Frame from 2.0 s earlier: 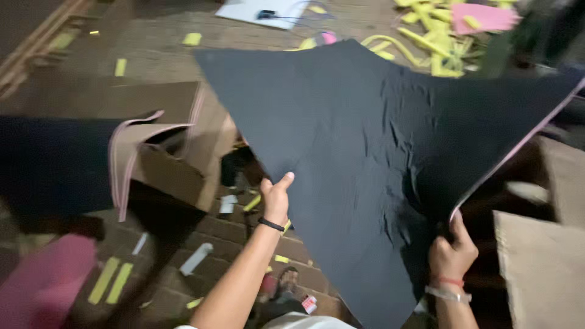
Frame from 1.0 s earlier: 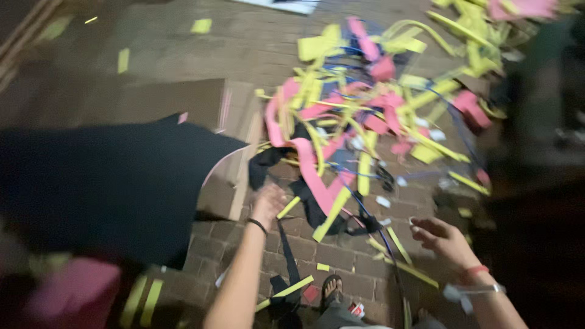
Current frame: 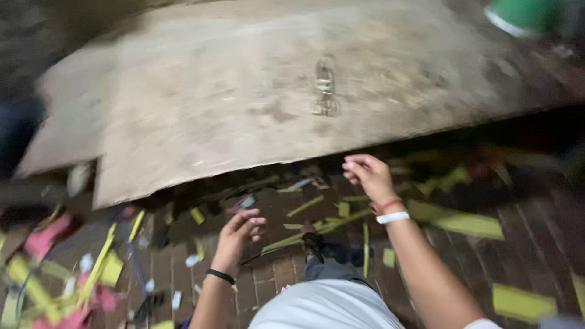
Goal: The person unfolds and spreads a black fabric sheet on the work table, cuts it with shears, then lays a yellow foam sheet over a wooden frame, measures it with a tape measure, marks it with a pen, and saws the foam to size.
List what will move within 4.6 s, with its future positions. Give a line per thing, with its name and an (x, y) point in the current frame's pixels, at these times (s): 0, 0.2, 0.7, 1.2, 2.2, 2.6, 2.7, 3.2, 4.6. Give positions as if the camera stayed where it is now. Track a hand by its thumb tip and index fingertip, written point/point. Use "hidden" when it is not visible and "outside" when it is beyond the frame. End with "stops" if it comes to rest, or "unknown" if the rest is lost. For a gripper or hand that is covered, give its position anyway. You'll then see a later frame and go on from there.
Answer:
left hand: (251, 222)/(255, 214) (288, 210)/(293, 204) (364, 282)/(372, 284) outside outside outside outside outside outside
right hand: (352, 166)/(349, 162) (403, 192)/(400, 188) outside outside outside outside outside outside outside

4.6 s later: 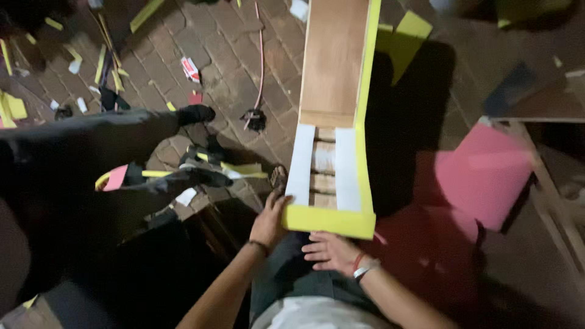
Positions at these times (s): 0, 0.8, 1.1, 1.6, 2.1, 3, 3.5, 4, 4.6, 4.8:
wooden frame with yellow foam: (334, 119) (327, 81) (315, 33) outside outside outside outside outside outside outside
left hand: (291, 227)/(290, 195) (305, 188)/(312, 186) (277, 80)/(273, 75) outside outside outside outside outside outside outside
right hand: (316, 230)/(308, 236) (343, 194)/(346, 172) (333, 81)/(343, 54) outside outside outside outside outside outside outside

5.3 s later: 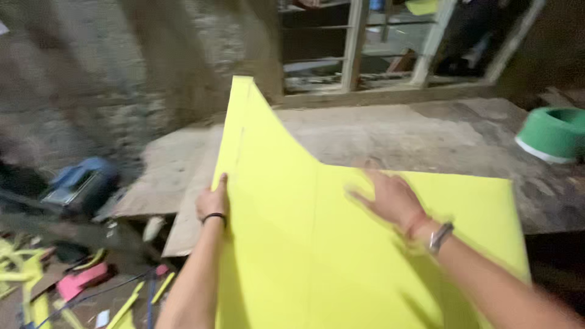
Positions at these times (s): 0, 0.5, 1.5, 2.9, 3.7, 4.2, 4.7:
wooden frame with yellow foam: (338, 251) (332, 257) (331, 250) (350, 224) (344, 194) (344, 190) (390, 174)
large brass-handled shears: (364, 180) (364, 180) (419, 148) (480, 226) (464, 185) (501, 192) (531, 208)
left hand: (227, 175)/(216, 185) (343, 188)/(329, 170) (358, 195)/(343, 180) (397, 318)/(375, 285) (391, 254)/(385, 236) (447, 245)/(428, 207) (460, 189)/(442, 163)
right hand: (346, 182)/(354, 155) (369, 196)/(376, 180) (415, 157)/(416, 151) (460, 240)/(459, 230) (447, 194)/(450, 185) (482, 202)/(491, 186) (504, 221)/(509, 202)

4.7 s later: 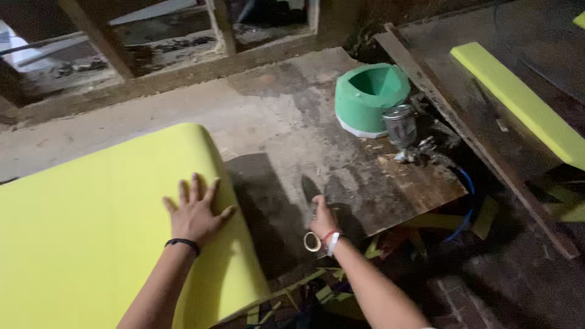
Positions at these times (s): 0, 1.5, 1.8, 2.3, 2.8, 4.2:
large brass-handled shears: (314, 212) hidden hidden hidden (306, 198) (306, 198)
small blue tape measure: hidden outside outside outside (568, 113) outside
long saw blade with taped handle: (490, 105) (490, 105) (490, 105) (490, 105) (478, 114) outside
left hand: (231, 212)/(213, 180) (485, 174)/(475, 168) (473, 151)/(462, 136) (477, 148)/(460, 138) (468, 147)/(455, 142) outside
right hand: (309, 217)/(312, 196) (550, 167)/(558, 164) (567, 128)/(582, 119) (569, 107)/(583, 96) (533, 143)/(529, 131) outside

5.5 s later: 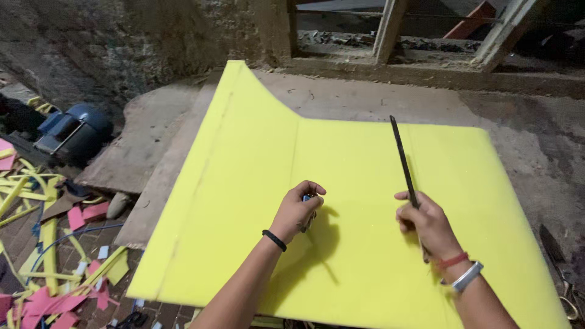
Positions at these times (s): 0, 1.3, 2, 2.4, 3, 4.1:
wooden frame with yellow foam: (329, 210) (327, 145) (312, 132) (305, 163) (325, 163) (325, 163)
small blue tape measure: (308, 203) (175, 107) (148, 132) (147, 162) (285, 316) outside
long saw blade with taped handle: (408, 183) (446, 63) (529, 140) (541, 182) (333, 245) (417, 270)
left hand: (318, 200)/(321, 196) (177, 90)/(181, 97) (135, 106)/(137, 89) (135, 131)/(134, 113) (300, 255)/(310, 247) (383, 311)/(369, 281)
right hand: (403, 207)/(397, 199) (447, 76)/(444, 88) (523, 116)/(511, 115) (535, 176)/(525, 175) (320, 286)/(318, 279) (383, 299)/(375, 290)

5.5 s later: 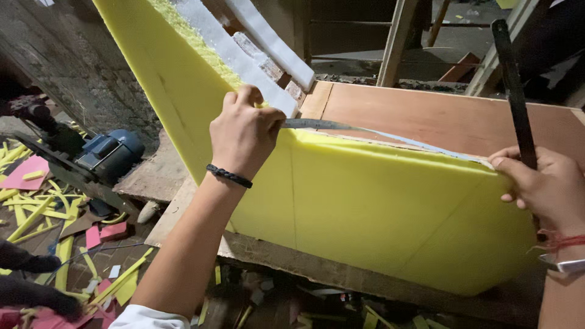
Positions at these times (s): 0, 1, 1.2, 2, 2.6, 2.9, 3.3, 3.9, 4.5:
small blue tape measure: (271, 123) (281, 128) (282, 129) (285, 131) (285, 131) (287, 130) (284, 132) (280, 133) (252, 143)
long saw blade with taped handle: (518, 114) (509, 109) (514, 109) (525, 115) (529, 117) (532, 123) (534, 128) outside (522, 127)
left hand: (276, 122)/(281, 122) (280, 125)/(286, 127) (281, 126)/(288, 127) (287, 127)/(289, 127) (289, 130)/(291, 127) (290, 128)/(292, 127) (288, 130)/(288, 129) (282, 131)/(279, 126) (253, 144)/(253, 143)
right hand: (498, 160)/(494, 164) (482, 156)/(482, 162) (486, 158)/(484, 163) (488, 159)/(487, 165) (489, 158)/(491, 165) (490, 155)/(492, 162) (494, 157)/(491, 163) (527, 224)/(526, 204) (508, 162)/(496, 141)

